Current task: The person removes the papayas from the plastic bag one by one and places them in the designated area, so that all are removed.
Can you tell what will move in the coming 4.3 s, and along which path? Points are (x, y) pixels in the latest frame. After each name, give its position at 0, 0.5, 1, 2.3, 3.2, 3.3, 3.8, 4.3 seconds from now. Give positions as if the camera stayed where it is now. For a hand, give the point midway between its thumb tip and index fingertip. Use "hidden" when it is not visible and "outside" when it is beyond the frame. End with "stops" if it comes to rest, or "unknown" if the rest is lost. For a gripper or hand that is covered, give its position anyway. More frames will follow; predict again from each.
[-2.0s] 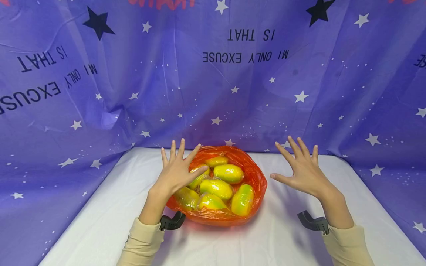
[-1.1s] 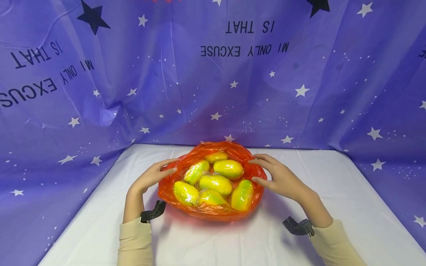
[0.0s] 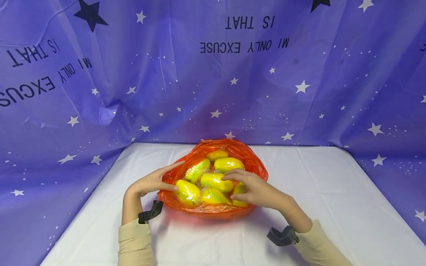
plastic-wrapped yellow papaya: (214, 197) (214, 197) (215, 199) (214, 194) (227, 181) (229, 179) (237, 173) (249, 166)
right hand: (225, 190) (219, 194) (213, 200) (212, 194) (226, 179) (228, 177) (236, 170) (248, 162)

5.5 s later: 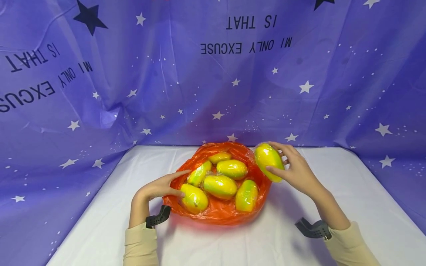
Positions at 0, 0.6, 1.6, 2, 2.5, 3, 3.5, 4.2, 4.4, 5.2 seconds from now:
plastic-wrapped yellow papaya: (270, 162) (281, 162) (281, 173) (279, 173) (280, 173) (279, 173) stops
right hand: (267, 155) (282, 154) (281, 165) (280, 165) (282, 165) (280, 165) (282, 164) (281, 161) (280, 160) (260, 164)

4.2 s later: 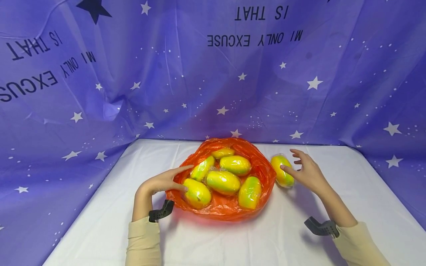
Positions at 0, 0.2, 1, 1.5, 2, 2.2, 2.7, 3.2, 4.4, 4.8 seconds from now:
right hand: (286, 158) (285, 158) (265, 161) (260, 159) (246, 166) (239, 169) (227, 177) stops

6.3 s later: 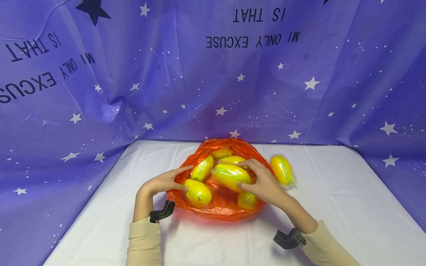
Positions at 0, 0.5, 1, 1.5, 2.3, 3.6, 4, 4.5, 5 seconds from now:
plastic-wrapped yellow papaya: (232, 177) (239, 174) (246, 171) (254, 167) (267, 159) (287, 152) (291, 154) (297, 154) (304, 159)
right hand: (235, 176) (243, 174) (250, 170) (259, 166) (273, 158) (292, 151) (295, 153) (303, 152) (309, 155)

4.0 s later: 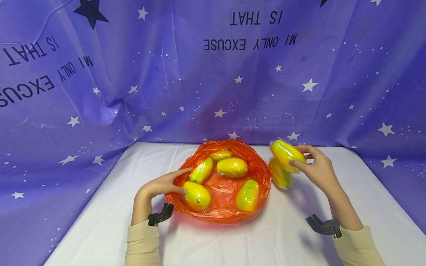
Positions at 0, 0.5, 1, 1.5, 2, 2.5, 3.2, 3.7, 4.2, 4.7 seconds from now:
plastic-wrapped yellow papaya: (289, 156) (295, 156) (302, 160) (303, 167) (302, 169) (301, 171) stops
right hand: (293, 154) (301, 153) (307, 157) (307, 163) (307, 167) (305, 170) (306, 168) (303, 162) (293, 157) (284, 157)

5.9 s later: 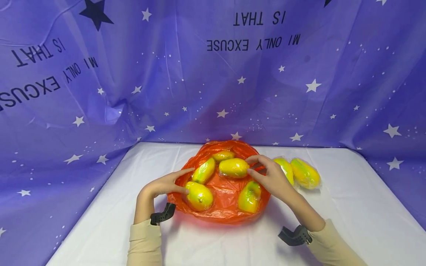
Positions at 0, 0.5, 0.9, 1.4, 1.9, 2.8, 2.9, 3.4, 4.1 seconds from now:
plastic-wrapped yellow papaya: (199, 196) (199, 196) (199, 196) (199, 196) (199, 196) (202, 198) (203, 198) (206, 197) (210, 195)
right hand: (246, 167) (223, 177) (211, 181) (200, 192) (197, 195) (200, 195) (201, 196) (206, 196) (211, 193)

